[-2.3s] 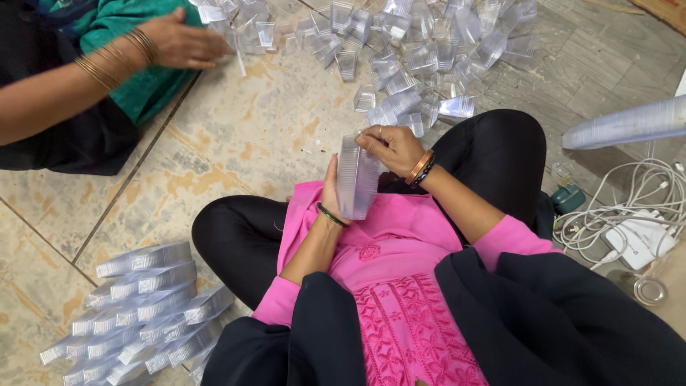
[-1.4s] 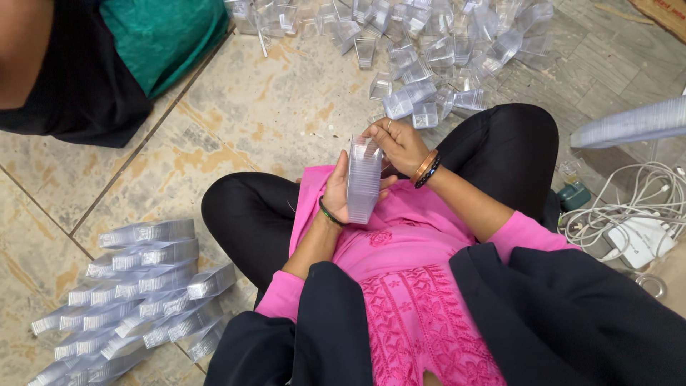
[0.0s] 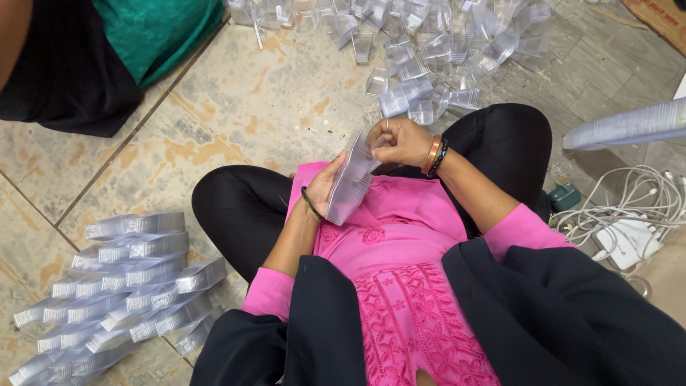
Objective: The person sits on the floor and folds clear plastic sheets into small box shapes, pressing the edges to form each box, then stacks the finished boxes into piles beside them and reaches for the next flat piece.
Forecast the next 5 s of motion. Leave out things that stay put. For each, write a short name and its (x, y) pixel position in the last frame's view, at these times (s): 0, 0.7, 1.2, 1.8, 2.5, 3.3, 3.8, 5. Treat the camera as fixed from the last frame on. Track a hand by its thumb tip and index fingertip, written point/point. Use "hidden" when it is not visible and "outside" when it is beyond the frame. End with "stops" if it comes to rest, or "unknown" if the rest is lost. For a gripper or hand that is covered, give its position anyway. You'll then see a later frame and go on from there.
long stack of clear plastic boxes: (350, 180) (346, 176) (344, 173) (312, 137) (342, 153) (317, 122) (307, 140) hidden
left hand: (341, 153)/(367, 162) (374, 153)/(353, 153) (357, 148)/(354, 131) (288, 108)/(313, 98) (339, 127)/(332, 105) (279, 114)/(292, 93) (274, 125)/(297, 102) (214, 245)/(207, 240)
right hand: (376, 155)/(368, 144) (405, 118)/(409, 107) (354, 157)/(351, 150) (366, 118)/(355, 102) (349, 100)/(348, 120) (328, 168)/(340, 123) (322, 187)/(319, 143) (357, 154)/(362, 133)

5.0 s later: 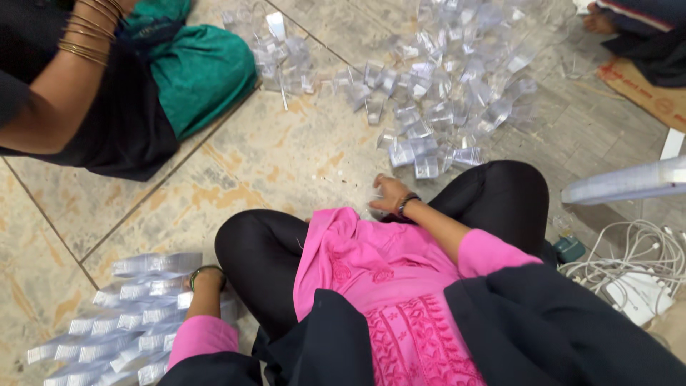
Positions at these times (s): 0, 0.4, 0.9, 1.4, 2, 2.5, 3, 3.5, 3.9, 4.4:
clear plastic box: (379, 191) (458, 149) outside hidden hidden hidden hidden hidden hidden hidden
left hand: (227, 287)/(220, 282) (207, 229)/(192, 223) (288, 213)/(277, 205) (307, 266)/(282, 280) (249, 194)/(256, 196) (264, 218)/(244, 208) (308, 225)/(295, 207) (333, 260)/(289, 245) (337, 261)/(305, 262) (312, 256)/(296, 261)
right hand: (368, 203)/(373, 183) (436, 154)/(448, 155) outside (490, 181)/(495, 179) (436, 168)/(434, 155) (500, 180)/(505, 171) (474, 181)/(475, 179) (443, 220)/(459, 205) (434, 235)/(454, 220) (437, 227)/(446, 218)

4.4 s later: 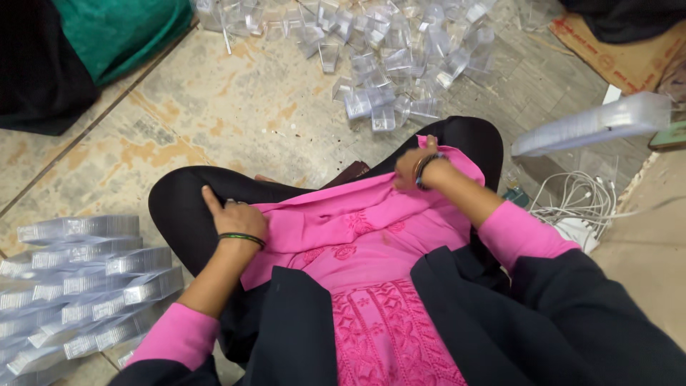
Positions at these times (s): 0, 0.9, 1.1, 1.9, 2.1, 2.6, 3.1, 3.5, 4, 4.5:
short stack of clear plastic boxes: hidden (303, 159) (263, 141) (217, 136) (232, 138) (235, 136) (283, 142) (300, 152) (297, 149) (305, 150)
left hand: (264, 215)/(247, 220) (314, 142)/(309, 125) (250, 115)/(254, 118) (187, 117)/(205, 114) (202, 120)/(215, 120) (210, 121)/(230, 118) (284, 118)/(287, 112) (307, 132)/(301, 126) (300, 127)/(295, 120) (313, 137)/(309, 125)
right hand: (394, 181)/(403, 172) (314, 155)/(311, 147) (323, 176)/(319, 174) (290, 147)/(278, 132) (264, 180)/(254, 153) (267, 153)/(258, 126) (347, 73)/(343, 68) (321, 105)/(329, 91) (350, 73)/(352, 75) (317, 125)/(318, 113)

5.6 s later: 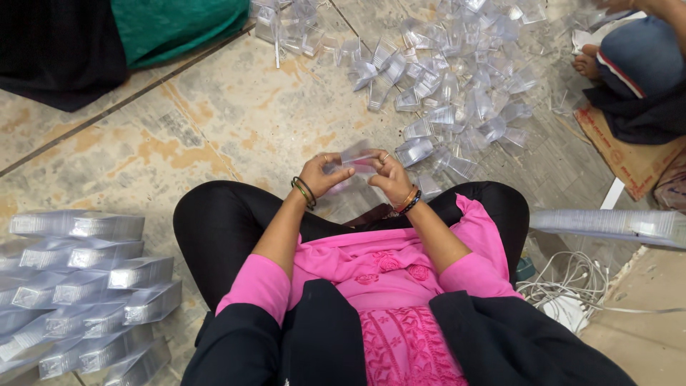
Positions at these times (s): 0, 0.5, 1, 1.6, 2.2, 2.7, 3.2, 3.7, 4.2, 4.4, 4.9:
short stack of clear plastic boxes: (345, 174) (318, 173) (332, 180) (342, 174) (337, 180) (343, 167) (328, 162) (328, 170) (340, 164) hidden hidden
small square stack of clear plastic boxes: hidden hidden (372, 163) (372, 163) (372, 163) (372, 163) (372, 163) (372, 163) (372, 163) (372, 163) (350, 183)
left hand: (356, 170)/(348, 159) (325, 136)/(327, 143) (320, 133)/(342, 152) (349, 177)/(350, 158) (347, 165)/(348, 169) (350, 174)/(348, 157) (320, 136)/(332, 141) (320, 139)/(337, 144) (342, 166)/(347, 147) (337, 153)/(330, 144) (346, 183)/(348, 169)
right hand: (367, 179)/(360, 151) (367, 172)/(361, 161) (335, 187)/(335, 169) (355, 175)/(351, 163) (365, 171)/(367, 157) (365, 168)/(366, 154) (377, 179)/(362, 167) (339, 177)/(339, 166) (353, 174)/(352, 162) (380, 165)/(375, 157) (358, 155)/(357, 147)

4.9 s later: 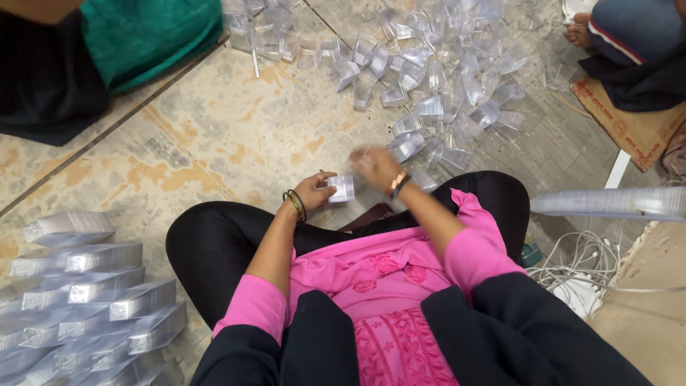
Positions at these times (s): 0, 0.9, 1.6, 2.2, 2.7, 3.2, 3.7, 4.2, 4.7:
few nested clear plastic boxes: hidden (313, 153) (329, 157) (324, 159) (305, 156) (296, 153) (330, 152) (330, 160) (330, 163)
left hand: (339, 187)/(340, 172) (308, 152)/(305, 138) (318, 151)/(321, 139) (335, 170)/(328, 138) (307, 145)/(301, 133) (310, 148)/(299, 135) (317, 146)/(328, 152) (332, 165)/(333, 147) (333, 167)/(335, 147)
right hand: (346, 159)/(346, 150) (342, 84)/(347, 69) (339, 155)/(334, 151) (343, 167)/(339, 161) (349, 203)/(337, 194) (396, 121)/(405, 108) (352, 154)/(351, 147) (354, 162)/(349, 158) (351, 167)/(347, 162)

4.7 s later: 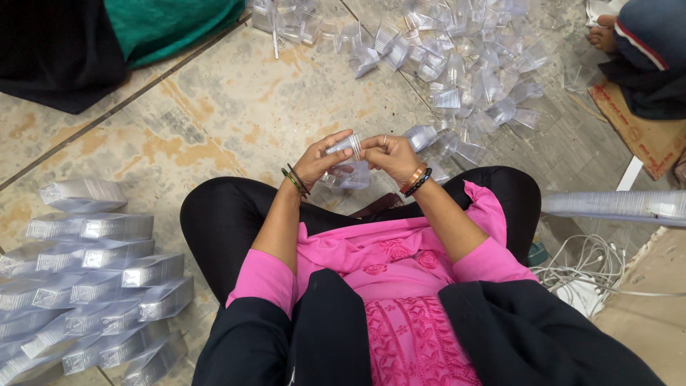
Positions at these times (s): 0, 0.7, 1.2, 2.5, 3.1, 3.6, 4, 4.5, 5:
few nested clear plastic boxes: (345, 148) (328, 147) (342, 147) (343, 141) (330, 135) (338, 147) (297, 132) (351, 146) hidden
left hand: (348, 152)/(351, 132) (339, 147)/(337, 127) (328, 132)/(335, 125) (347, 154)/(341, 128) (347, 149)/(333, 125) (349, 156)/(337, 139) (314, 126)/(306, 125) (344, 143)/(344, 145) (347, 139)/(343, 138)
right hand: (365, 154)/(361, 149) (384, 138)/(382, 132) (358, 153)/(354, 142) (363, 154)/(358, 147) (382, 138)/(379, 135) (358, 167)/(351, 159) (397, 155)/(401, 157) (368, 141)/(366, 128) (353, 193)/(351, 157)

